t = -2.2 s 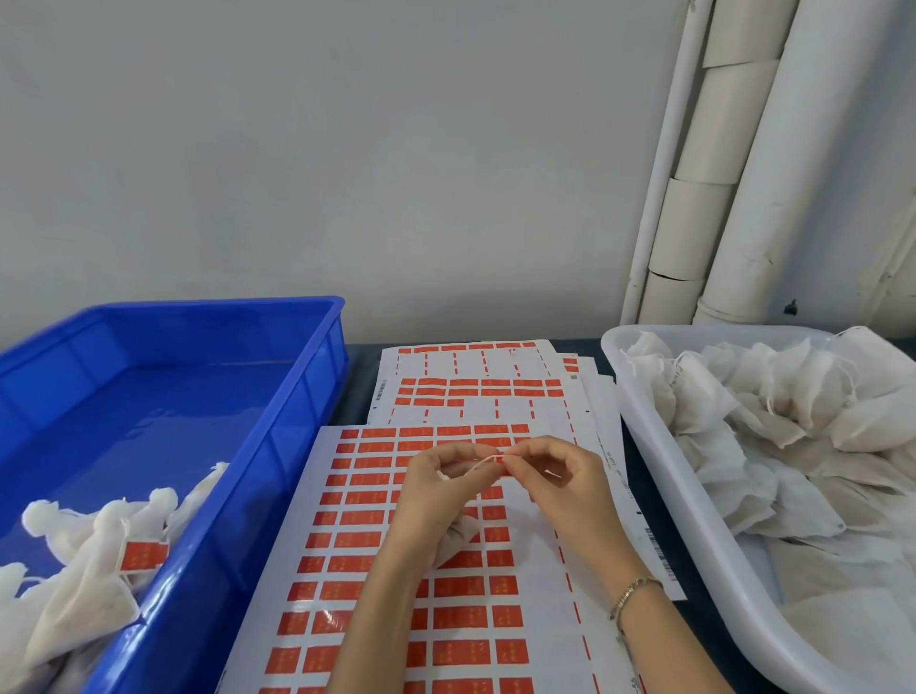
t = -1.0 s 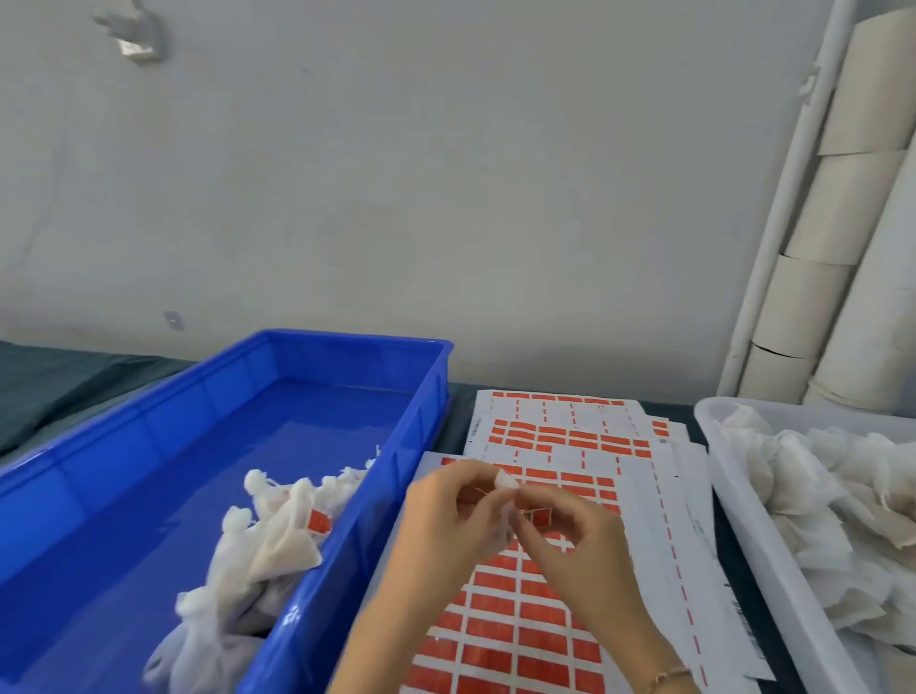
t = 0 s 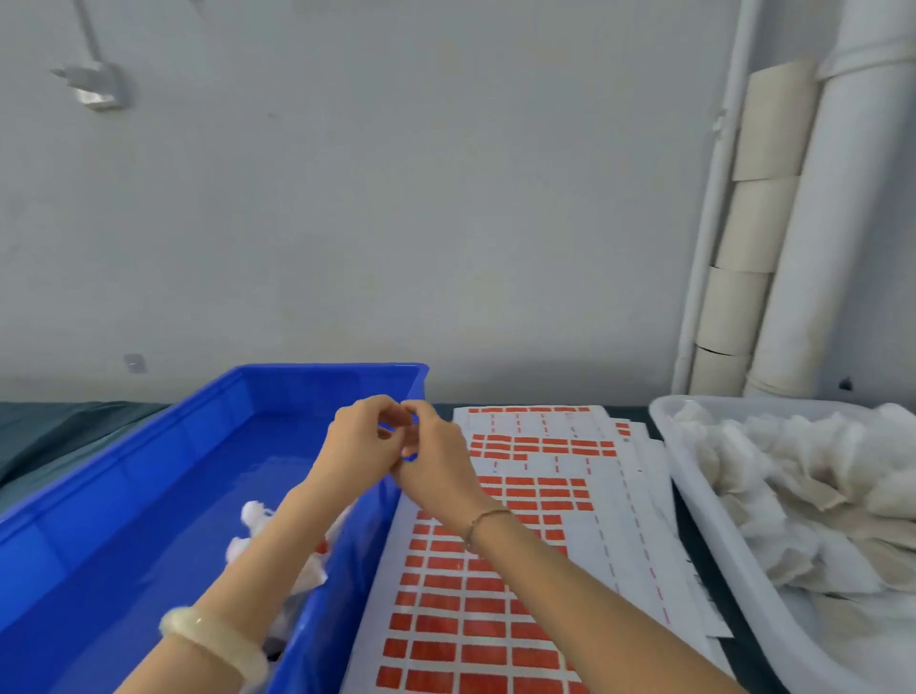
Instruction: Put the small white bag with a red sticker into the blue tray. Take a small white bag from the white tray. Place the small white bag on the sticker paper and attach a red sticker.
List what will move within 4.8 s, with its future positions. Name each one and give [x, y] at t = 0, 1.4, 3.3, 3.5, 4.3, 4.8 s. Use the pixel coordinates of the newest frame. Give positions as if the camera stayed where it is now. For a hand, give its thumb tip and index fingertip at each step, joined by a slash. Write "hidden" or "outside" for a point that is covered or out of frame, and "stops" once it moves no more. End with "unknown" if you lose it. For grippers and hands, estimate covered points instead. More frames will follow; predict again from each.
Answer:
small white drawstring bag: hidden [794, 527] [566, 558] [562, 561] [536, 498] [539, 505]
left hand: [401, 429]/[409, 426] [774, 464]/[776, 486] unknown
right hand: [390, 452]/[390, 415] [790, 470]/[792, 472] [586, 506]/[588, 510] [600, 501]/[599, 506] [560, 526]/[561, 522] [564, 511]/[559, 511]

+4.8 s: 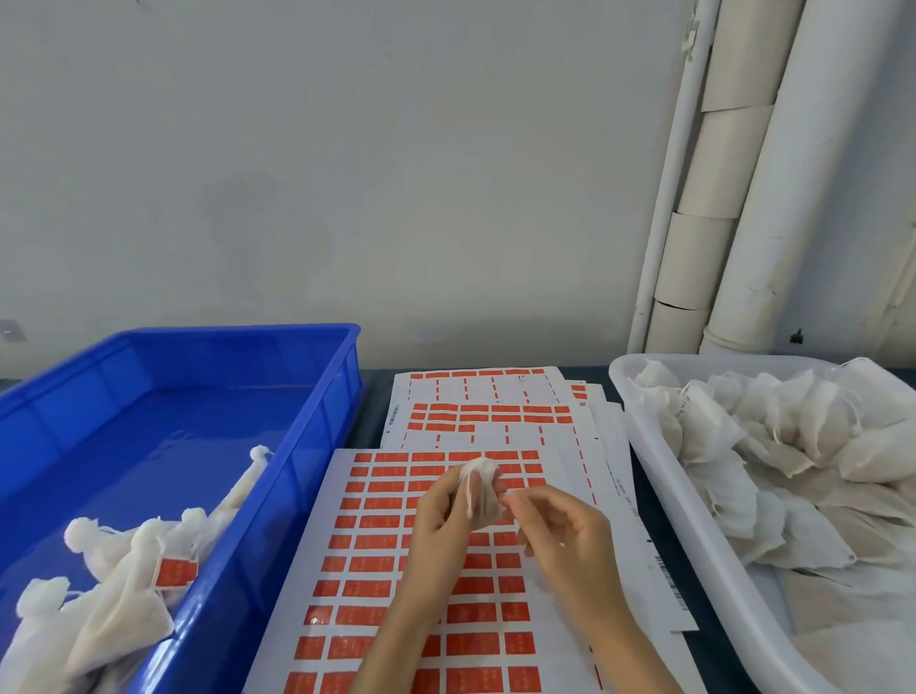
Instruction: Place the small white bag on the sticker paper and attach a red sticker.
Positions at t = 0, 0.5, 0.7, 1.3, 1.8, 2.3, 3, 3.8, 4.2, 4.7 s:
small white drawstring bag: [481, 492] [498, 508] [498, 509] [501, 522] [501, 514] [506, 514] [501, 537] [499, 527] [467, 511] [491, 527]
left hand: [480, 471]/[503, 472] [515, 491]/[522, 488] [511, 493]/[510, 483] [499, 484]/[504, 481] [504, 486]/[511, 488] [512, 496]/[517, 497] [504, 489]/[510, 488] [502, 489]/[507, 495] [462, 471]/[461, 462] [499, 488]/[505, 483]
right hand: [511, 499]/[504, 498] [508, 497]/[512, 486] [512, 496]/[514, 485] [513, 507]/[506, 508] [504, 511]/[495, 498] [512, 507]/[511, 498] [507, 510]/[514, 486] [506, 510]/[512, 497] [557, 480]/[558, 480] [567, 472]/[569, 476]

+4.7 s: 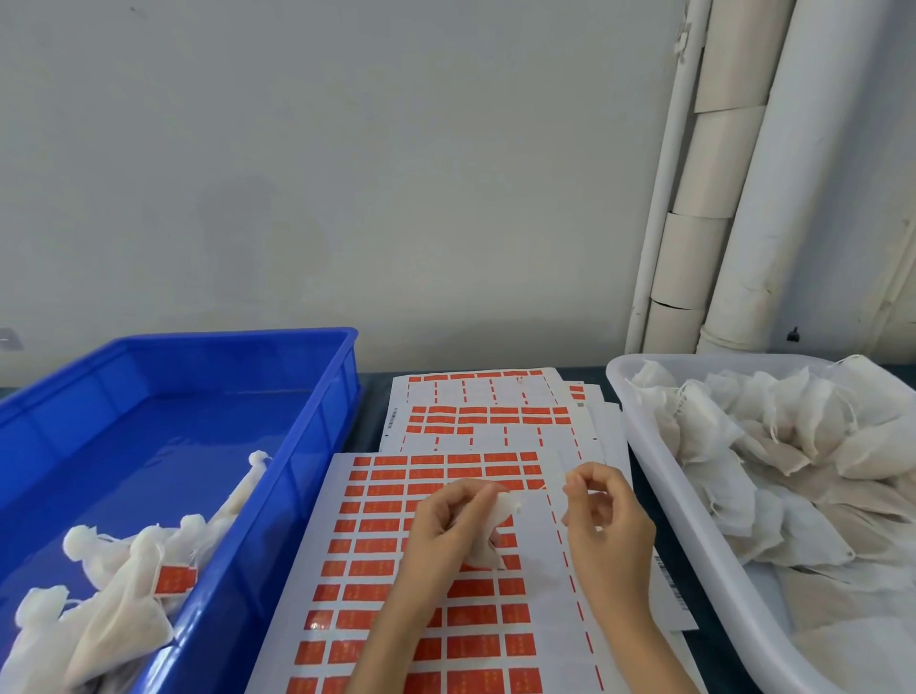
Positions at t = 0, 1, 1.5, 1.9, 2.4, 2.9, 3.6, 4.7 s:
small white drawstring bag: [490, 529] [496, 544] [469, 496] [479, 498] [497, 516] [490, 518] [500, 531] [491, 549]
left hand: [497, 491]/[504, 485] [526, 514]/[527, 543] [495, 500]/[484, 482] [483, 487]/[503, 482] [499, 493]/[499, 486] [483, 482]/[495, 498] [499, 489]/[515, 495] [506, 509]/[518, 516]
right hand: [565, 474]/[567, 478] [584, 474]/[582, 476] [505, 516]/[509, 523] [516, 487]/[516, 481] [511, 500]/[507, 480] [512, 505]/[519, 501] [503, 511]/[504, 511] [505, 532]/[506, 513]

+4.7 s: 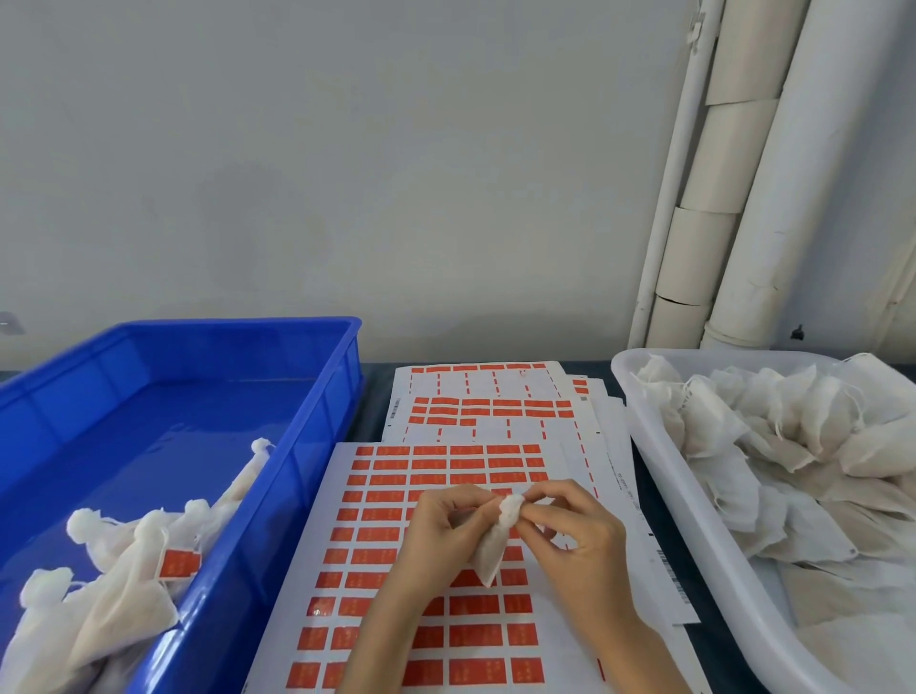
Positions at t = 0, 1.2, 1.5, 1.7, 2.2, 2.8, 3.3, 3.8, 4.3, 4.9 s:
small white drawstring bag: [495, 539] [509, 542] [488, 502] [496, 502] [503, 517] [475, 510] [461, 506] [474, 464] [466, 467] [477, 476]
sheet of red stickers: [431, 571] [431, 571] [431, 571] [431, 571] [431, 571] [431, 571] [430, 564] [432, 548] stops
left hand: [511, 500]/[523, 507] [499, 480]/[520, 494] [510, 488]/[513, 491] [516, 493]/[519, 488] [527, 502]/[535, 491] [492, 489]/[506, 502] [476, 480]/[491, 485] [522, 462]/[528, 440] [527, 470]/[514, 437] [522, 473]/[520, 449]
right hand: [509, 523]/[510, 504] [514, 502]/[517, 502] [514, 501]/[518, 504] [530, 492]/[532, 492] [553, 482]/[558, 478] [555, 491]/[563, 464] [548, 470]/[575, 443] [546, 473]/[538, 465] [544, 464]/[531, 456] [546, 460]/[531, 469]

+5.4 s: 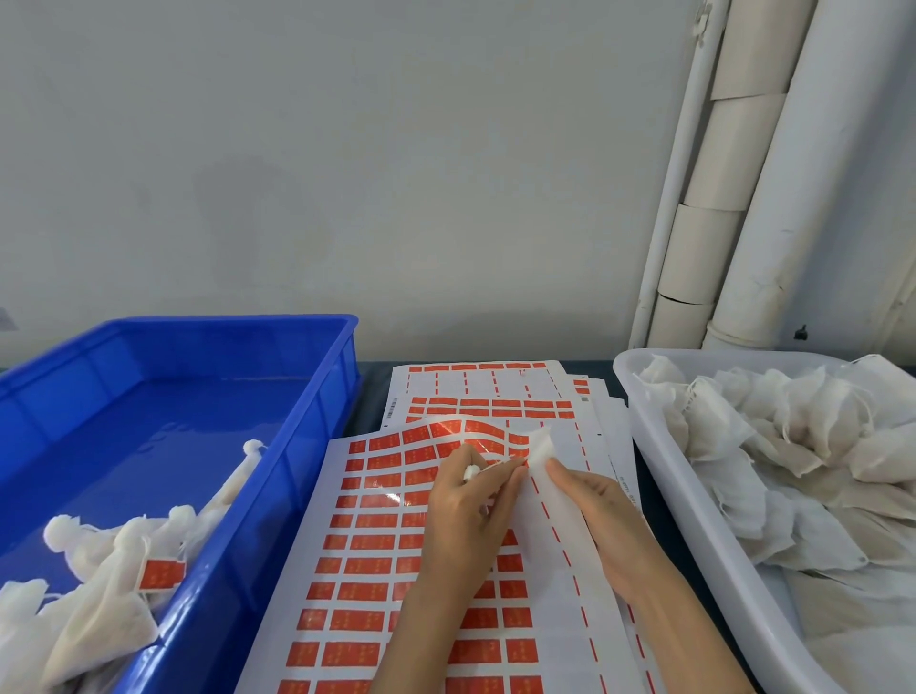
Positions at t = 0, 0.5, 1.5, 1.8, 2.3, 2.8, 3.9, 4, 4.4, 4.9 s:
small white drawstring bag: [472, 477] [455, 482] [487, 518] [487, 520] [488, 500] [506, 511] [490, 507] [490, 507] [489, 506] [486, 516]
red sticker: [521, 462] [498, 451] [553, 477] [540, 475] [540, 469] [548, 484] [528, 492] stops
left hand: [521, 473]/[521, 453] [500, 455]/[498, 444] [498, 453]/[520, 439] [497, 447]/[504, 430] [507, 469]/[512, 473] [544, 500]/[546, 499] [525, 493]/[524, 493] [524, 493]/[522, 493] stops
right hand: [549, 463]/[533, 464] [553, 456]/[534, 470] [547, 462]/[553, 446] [540, 465]/[517, 471] [541, 460]/[521, 470] [546, 468]/[547, 462] [525, 481]/[530, 469] [527, 483]/[529, 470] [529, 479]/[532, 467] [537, 474]/[540, 456]

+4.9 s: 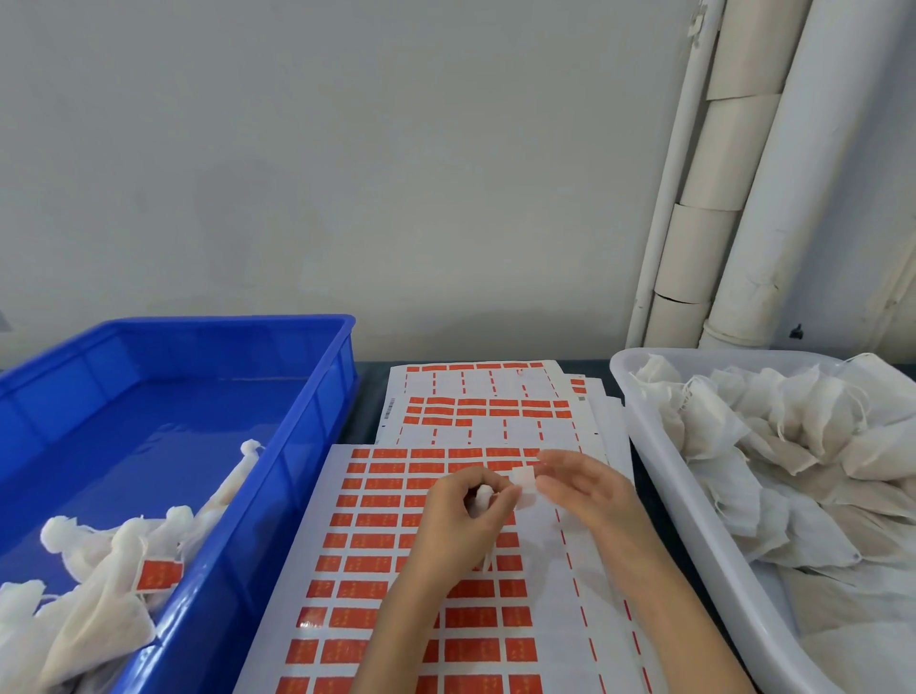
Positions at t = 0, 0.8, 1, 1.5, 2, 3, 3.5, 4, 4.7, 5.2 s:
small white drawstring bag: [484, 515] [483, 519] [487, 520] [482, 532] [475, 534] [472, 534] [478, 534] [491, 530] [168, 635] [174, 495]
left hand: [521, 484]/[521, 490] [522, 485]/[520, 489] [525, 487]/[529, 492] [514, 481]/[523, 493] [511, 492]/[516, 506] [500, 472]/[505, 491] [508, 476]/[511, 483] [522, 487]/[519, 478] [266, 548]/[269, 528] [185, 452]/[191, 433]
right hand: [534, 473]/[537, 455] [529, 486]/[531, 463] [531, 488]/[534, 470] [530, 495]/[528, 483] [516, 498]/[515, 478] [509, 508]/[509, 493] [518, 487]/[522, 473] [530, 472]/[530, 472] [213, 573]/[218, 552] [207, 451]/[214, 455]

